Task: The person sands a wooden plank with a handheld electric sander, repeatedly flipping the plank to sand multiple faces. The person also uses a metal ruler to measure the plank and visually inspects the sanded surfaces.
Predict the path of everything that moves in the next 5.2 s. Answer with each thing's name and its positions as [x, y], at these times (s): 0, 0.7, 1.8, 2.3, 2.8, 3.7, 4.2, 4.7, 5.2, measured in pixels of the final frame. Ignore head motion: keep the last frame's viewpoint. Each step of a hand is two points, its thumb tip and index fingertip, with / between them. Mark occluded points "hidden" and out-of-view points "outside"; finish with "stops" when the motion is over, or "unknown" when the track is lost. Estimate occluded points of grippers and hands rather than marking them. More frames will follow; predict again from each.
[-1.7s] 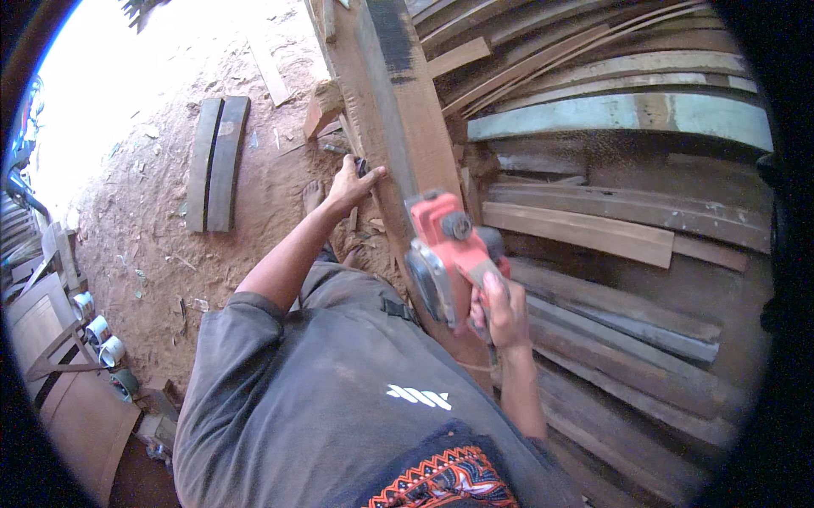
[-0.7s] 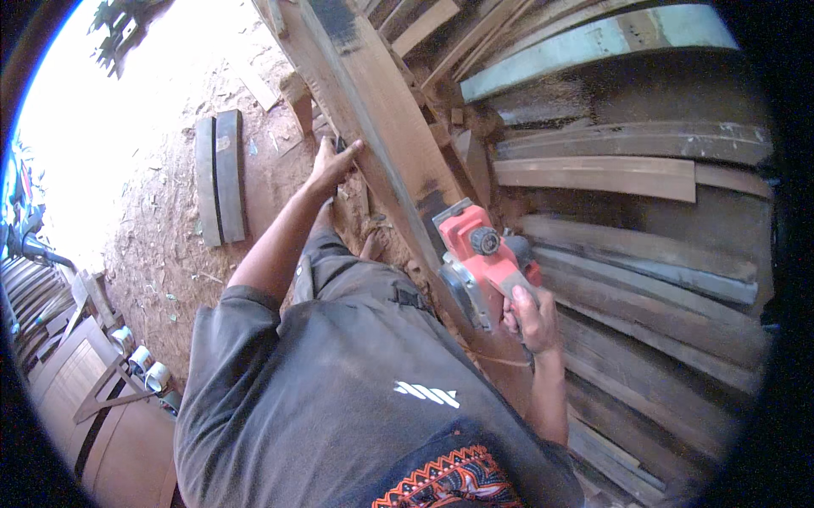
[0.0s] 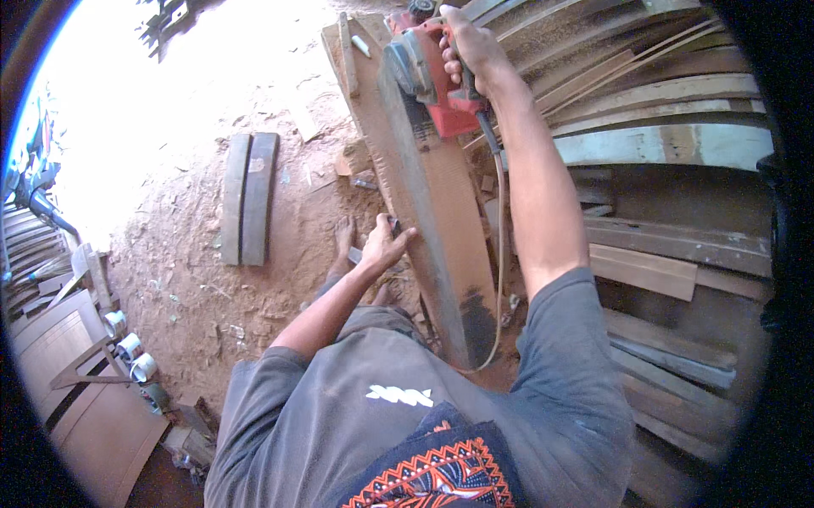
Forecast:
red handheld electric planer (sander): [435, 70] [447, 140] [501, 384] [510, 379] [506, 277] [457, 224] [511, 304] [516, 426] [503, 420]
metal L-shaped square ruler: [393, 226] [391, 224] [387, 208] [384, 209] [391, 223] [396, 230] [387, 218] [378, 262] [379, 293]
left hand: [412, 231]/[389, 224] [413, 230]/[389, 219] [404, 207]/[392, 207] [405, 211]/[386, 208] [406, 224]/[382, 217] [415, 234]/[390, 226] [407, 220]/[387, 216] [402, 260]/[389, 255] [400, 295]/[385, 281]
right hand: [452, 14]/[436, 45] [473, 91]/[457, 129] [510, 193]/[476, 209] [529, 379]/[517, 394] [517, 227]/[507, 260] [497, 236]/[489, 272] [496, 150]/[479, 184] [518, 422]/[505, 426] [504, 412]/[495, 416]

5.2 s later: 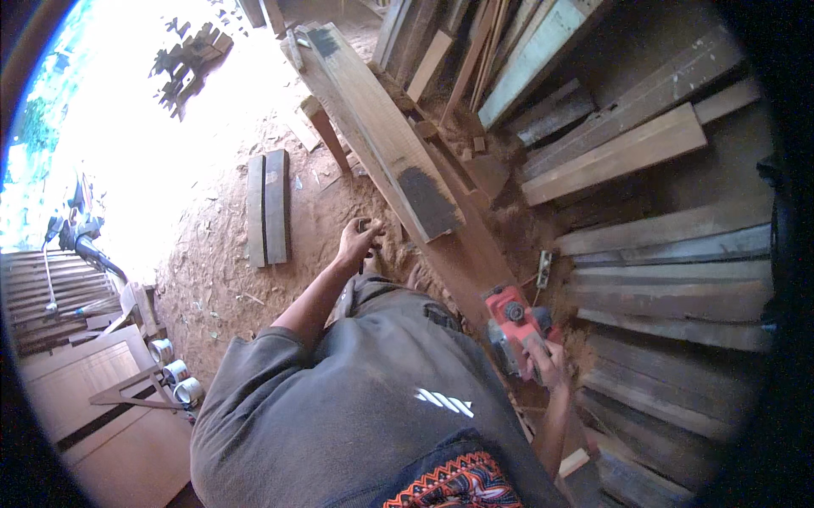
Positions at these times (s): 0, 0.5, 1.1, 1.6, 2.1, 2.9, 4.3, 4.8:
red handheld electric planer (sander): [518, 333] [494, 320] [494, 320] [494, 320] [494, 320] [494, 320] [494, 320] [501, 310]
thick wooden plank: [379, 127] [379, 127] [354, 106] [321, 89] [349, 78] [369, 64] [372, 151] [372, 151]
metal L-shaped square ruler: [364, 229] [375, 234] [343, 252] [318, 228] [329, 208] [360, 175] [364, 239] [384, 213]
left hand: [380, 222]/[372, 221] [390, 222]/[394, 232] [334, 190]/[347, 194] [291, 152]/[312, 158] [318, 143]/[334, 144] [360, 123]/[369, 132] [381, 205]/[379, 217] [386, 175]/[393, 193]
right hand: [532, 342]/[526, 355] [460, 257]/[489, 208] [351, 206]/[404, 114] [317, 152]/[369, 66] [340, 142]/[378, 74] [372, 120]/[399, 60] [493, 287]/[520, 257] [547, 331]/[531, 340]

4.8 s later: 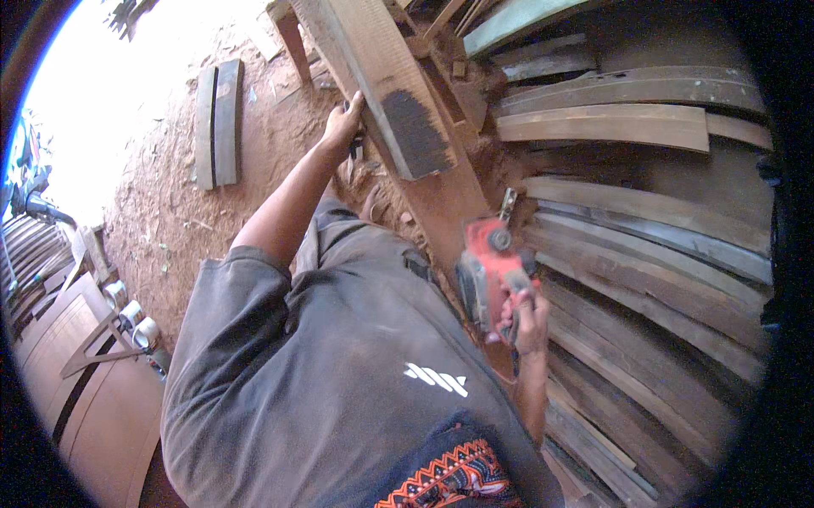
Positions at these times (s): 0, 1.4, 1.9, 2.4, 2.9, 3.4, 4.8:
red handheld electric planer (sander): [493, 273] [356, 18] [362, 158] [369, 70] [361, 47] [376, 96] [328, 62]
metal L-shaped square ruler: [351, 133] [364, 115] [364, 114] [362, 116] [365, 119] [356, 112] [324, 55]
left hand: [359, 91]/[364, 111] [379, 102]/[373, 124] [379, 103]/[369, 121] [375, 101]/[373, 120] [378, 105]/[369, 125] [372, 100]/[367, 120] [337, 44]/[326, 58]
right hand: [525, 290]/[504, 293] outside [485, 207]/[476, 242] [446, 31]/[444, 85] [451, 27]/[446, 80] [478, 101]/[467, 146] [466, 161]/[461, 197]

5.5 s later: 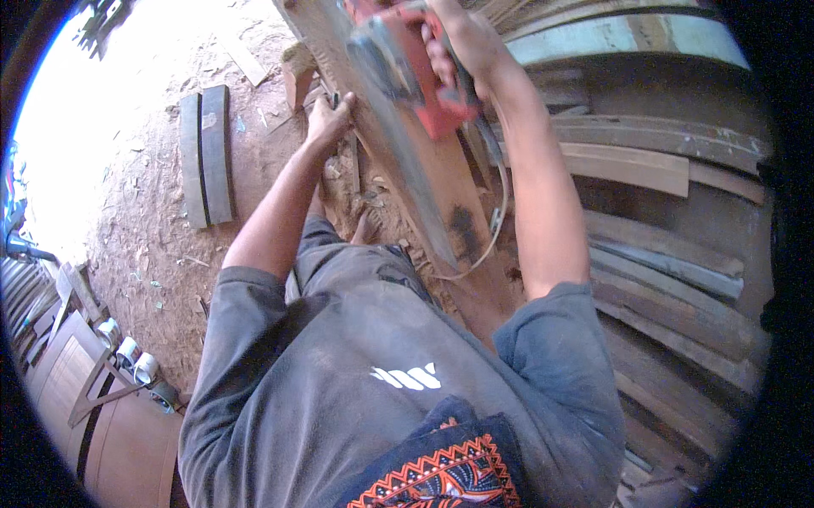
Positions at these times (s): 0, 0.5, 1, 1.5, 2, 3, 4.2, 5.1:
red handheld electric planer (sander): [407, 61] [486, 259] [431, 89] outside [476, 257] [401, 73] [390, 14] [451, 188]
metal L-shaped square ruler: [333, 100] [322, 98] [339, 113] [343, 115] [336, 100] [333, 105] [340, 121] [338, 107]
left hand: [350, 94]/[340, 97] [344, 92]/[333, 97] [353, 105]/[335, 113] [357, 105]/[337, 115] [350, 93]/[332, 95] [351, 98]/[332, 105] [353, 112]/[333, 117] [354, 99]/[335, 107]
right hand: outside/[416, 40] [529, 280]/[515, 300] [474, 52]/[472, 99] outside [515, 279]/[504, 302] [433, 9]/[422, 56] outside [498, 186]/[486, 221]

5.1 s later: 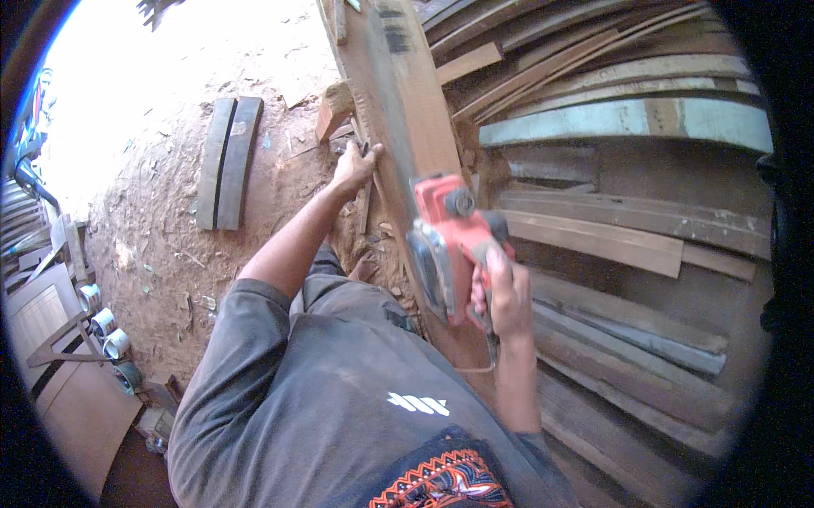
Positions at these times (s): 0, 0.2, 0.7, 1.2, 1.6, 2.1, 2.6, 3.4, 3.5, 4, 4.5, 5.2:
red handheld electric planer (sander): [453, 248] [400, 88] [473, 153] [496, 385] [479, 381] [475, 386] stops
thick wooden plank: [417, 127] [417, 127] [417, 127] [417, 127] [417, 127] [417, 127] [413, 190] [437, 197] [423, 184] [408, 170] [450, 185] [441, 182]
metal L-shaped square ruler: [364, 150] [368, 156] [357, 150] [335, 233] [350, 250] [332, 268] [366, 270] [373, 332] [373, 331] [371, 327] [388, 339] [385, 332]
left hand: [380, 146]/[361, 149] [384, 150]/[362, 152] [374, 145]/[358, 149] [355, 209]/[350, 215] [376, 230]/[368, 233] [360, 246]/[352, 251] [392, 270]/[381, 272] [380, 281]/[396, 258] [368, 272]/[386, 264] [356, 262]/[380, 248] [390, 276]/[411, 265] [387, 268]/[406, 257]
right hand: [496, 252]/[479, 282] [467, 82]/[458, 124] [483, 118]/[469, 160] [508, 389]/[487, 397] [485, 378]/[474, 383] [483, 327]/[505, 309] [437, 294]/[480, 247] [438, 358]/[516, 302] [434, 354]/[519, 293] [431, 345]/[529, 281] [452, 348]/[515, 291] [457, 344]/[513, 284]

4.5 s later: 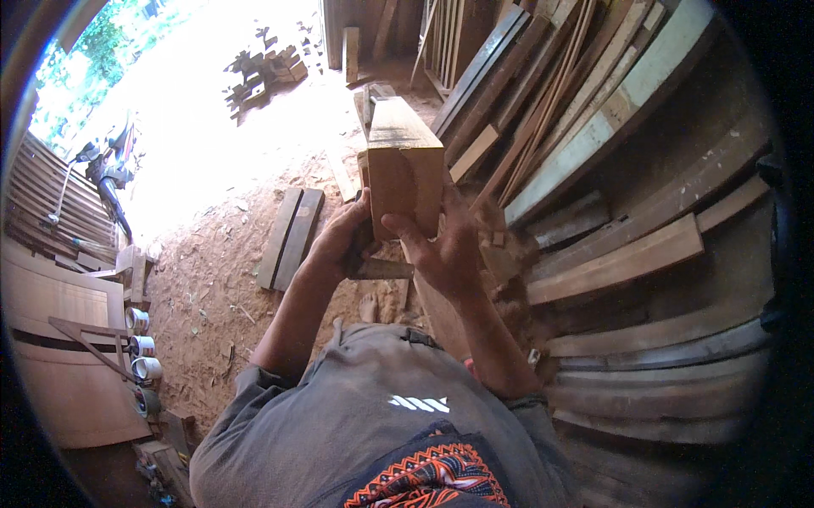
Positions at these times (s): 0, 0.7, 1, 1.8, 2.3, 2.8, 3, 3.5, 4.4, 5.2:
thick wooden plank: [404, 155] [403, 159] [413, 177] [383, 223] [438, 162] [435, 155] [435, 154] [417, 160] [416, 156] [420, 219]
metal L-shaped square ruler: [369, 267] [369, 266] [369, 286] [340, 318] [387, 216] [389, 208] [383, 205] [357, 220] [356, 221] [319, 248]
left hand: [362, 190]/[384, 204] [363, 190]/[383, 203] [384, 225]/[393, 234] [367, 278]/[357, 245] [419, 224]/[388, 171] [427, 213]/[384, 170] [418, 214]/[380, 164] [390, 216]/[365, 164] [391, 207]/[373, 166] [284, 218]/[287, 191]
right hand: [392, 216]/[423, 165] [397, 215]/[427, 168] [399, 254]/[410, 214] [429, 275]/[419, 268] [482, 197]/[464, 187] [486, 189]/[468, 181] [476, 194]/[466, 180] [436, 202]/[442, 178] [431, 193]/[437, 172] [468, 314]/[478, 299]

